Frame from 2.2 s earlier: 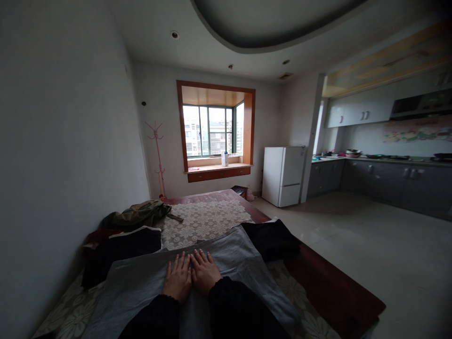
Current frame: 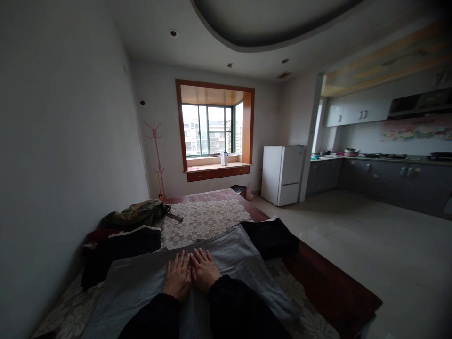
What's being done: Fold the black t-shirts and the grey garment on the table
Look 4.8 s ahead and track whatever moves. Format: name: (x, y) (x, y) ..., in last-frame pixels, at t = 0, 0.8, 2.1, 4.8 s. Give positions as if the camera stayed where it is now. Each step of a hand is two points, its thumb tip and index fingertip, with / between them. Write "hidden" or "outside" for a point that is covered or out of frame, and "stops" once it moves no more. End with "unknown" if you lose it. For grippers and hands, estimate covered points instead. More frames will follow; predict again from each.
grey garment: (192, 292) (192, 292) (192, 292) outside
left hand: (187, 270)/(189, 255) (187, 268)/(190, 255) (129, 314)/(129, 292) (50, 320)/(58, 325)
right hand: (191, 268)/(189, 254) (192, 266)/(189, 254) (223, 280)/(221, 262) (266, 264)/(264, 269)

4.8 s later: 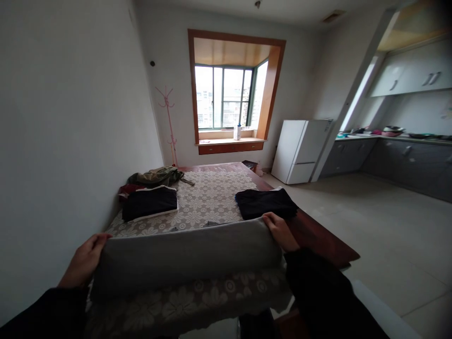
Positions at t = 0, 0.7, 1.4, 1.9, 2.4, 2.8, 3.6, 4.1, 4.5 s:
left hand: (110, 232)/(114, 236) (127, 237)/(131, 238) (197, 253)/(200, 235) (198, 253)/(199, 234) (198, 253)/(199, 235) (183, 255)/(183, 237) (142, 270)/(147, 251) (142, 269)/(145, 249) (165, 258)/(166, 243)
right hand: (264, 218)/(262, 222) (253, 222)/(253, 223) (201, 253)/(197, 234) (202, 253)/(197, 233) (201, 253)/(197, 234) (208, 250)/(208, 231) (244, 243)/(241, 227) (244, 244)/(240, 228) (230, 245)/(226, 229)

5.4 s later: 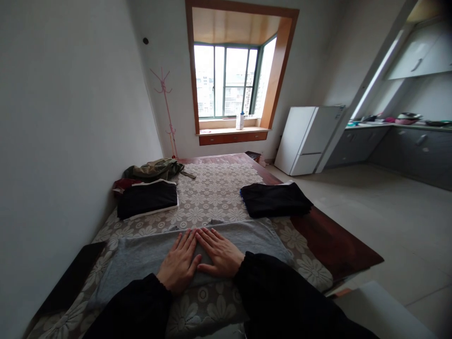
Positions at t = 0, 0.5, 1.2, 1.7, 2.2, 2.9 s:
left hand: (200, 258)/(201, 234) (199, 258)/(201, 235) (189, 260)/(194, 239) (157, 264)/(160, 243) (149, 265)/(149, 243) (149, 270)/(148, 246)
right hand: (196, 272)/(195, 235) (199, 264)/(196, 236) (209, 259)/(207, 235) (242, 246)/(237, 227) (247, 245)/(243, 225) (247, 246)/(243, 225)

